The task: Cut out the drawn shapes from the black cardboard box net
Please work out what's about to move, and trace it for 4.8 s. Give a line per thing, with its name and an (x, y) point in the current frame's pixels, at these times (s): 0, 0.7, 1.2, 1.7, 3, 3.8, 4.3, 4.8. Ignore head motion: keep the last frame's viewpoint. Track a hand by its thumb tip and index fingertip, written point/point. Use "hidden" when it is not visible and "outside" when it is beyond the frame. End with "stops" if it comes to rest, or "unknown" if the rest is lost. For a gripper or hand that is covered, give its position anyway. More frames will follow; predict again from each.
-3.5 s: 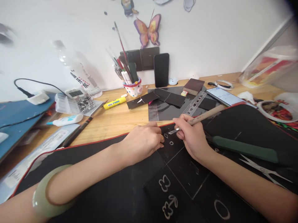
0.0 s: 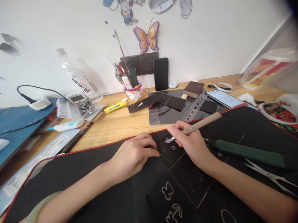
beige craft knife: (196, 126) (198, 124) (198, 125) (193, 127) outside outside outside outside
dark green utility knife: (247, 153) (247, 153) (247, 153) (247, 153) (264, 131) (287, 136) (237, 94) hidden
left hand: (150, 150)/(163, 155) (148, 150)/(161, 156) (159, 141)/(166, 141) (159, 143)/(166, 143) (163, 149)/(163, 141) (163, 149)/(165, 140) (167, 165)/(172, 155) (162, 155)/(165, 147)
right hand: (168, 126)/(179, 137) (169, 125)/(179, 135) (167, 130)/(176, 135) (167, 134)/(176, 135) (262, 137)/(256, 128) (278, 135)/(266, 118) (244, 92)/(246, 89) (253, 100)/(237, 102)

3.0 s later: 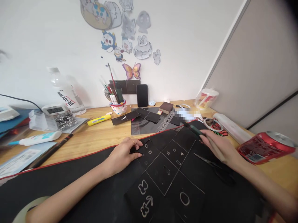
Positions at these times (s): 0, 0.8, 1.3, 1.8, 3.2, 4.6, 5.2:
beige craft knife: (215, 147) (225, 141) (218, 129) (210, 115) hidden (167, 141) (166, 142)
dark green utility knife: (199, 134) (209, 135) (191, 112) hidden (194, 115) stops
left hand: (141, 153)/(142, 147) (141, 153)/(143, 146) (143, 164)/(148, 156) (139, 157)/(143, 151) (139, 158)/(142, 154) (136, 154)/(146, 155) (135, 155)/(147, 155)
right hand: (199, 137)/(198, 133) (205, 135)/(200, 126) (194, 111)/(195, 109) (185, 115)/(182, 116) unknown

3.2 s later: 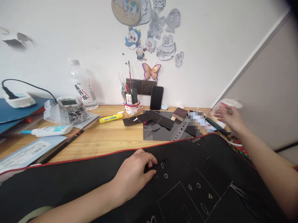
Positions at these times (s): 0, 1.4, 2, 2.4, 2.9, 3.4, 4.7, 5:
left hand: (153, 170)/(156, 165) (150, 165)/(161, 168) (149, 165)/(161, 168) (148, 166)/(162, 168) stops

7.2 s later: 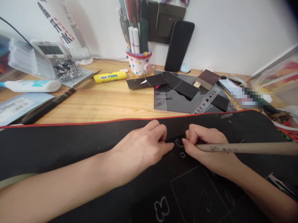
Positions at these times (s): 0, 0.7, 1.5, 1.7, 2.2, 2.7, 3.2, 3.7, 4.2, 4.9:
beige craft knife: (237, 148) (234, 138) (241, 159) (236, 159) (234, 163) (236, 166) (235, 167) (235, 166) (233, 162) (234, 163)
left hand: (164, 143)/(169, 148) (162, 144)/(174, 148) (162, 160)/(176, 161) stops
right hand: (184, 140)/(199, 146) (185, 131)/(197, 141) (187, 145)/(201, 155) (186, 146)/(199, 157) (184, 147)/(197, 157) (185, 149)/(199, 158) (186, 150)/(200, 160) (185, 153)/(201, 162) (184, 147)/(196, 158) (184, 150)/(199, 161)

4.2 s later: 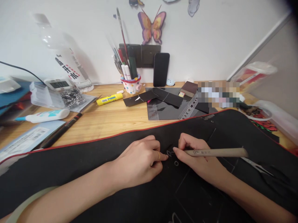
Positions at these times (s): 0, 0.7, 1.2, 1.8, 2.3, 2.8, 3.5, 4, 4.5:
beige craft knife: (210, 152) (210, 153) (212, 151) (212, 151) (209, 150) (208, 149) (210, 151) (213, 142) (213, 155)
right hand: (175, 148)/(185, 154) (175, 150)/(187, 156) (176, 149)/(188, 155) (176, 149)/(187, 155) (174, 147)/(185, 153) (175, 149)/(185, 152) (176, 152)/(187, 155) (176, 142)/(189, 148) (176, 151)/(186, 158)

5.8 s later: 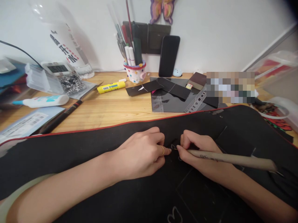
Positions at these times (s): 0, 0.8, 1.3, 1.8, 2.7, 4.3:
beige craft knife: (224, 158) (225, 155) (224, 154) (226, 160) (223, 166) (236, 179)
black cardboard box net with drawn shapes: (202, 192) (202, 192) (205, 194) (214, 198) (213, 201) (201, 201)
left hand: (163, 155)/(171, 156) (163, 154)/(171, 154) (172, 152)/(173, 138) (185, 159)/(180, 154) (186, 161)/(179, 158) (186, 148)/(184, 152)
right hand: (180, 147)/(189, 152) (183, 148)/(193, 151) (192, 129)/(189, 133) (192, 139)/(187, 136) (189, 143)/(186, 139) (191, 154)/(196, 146)

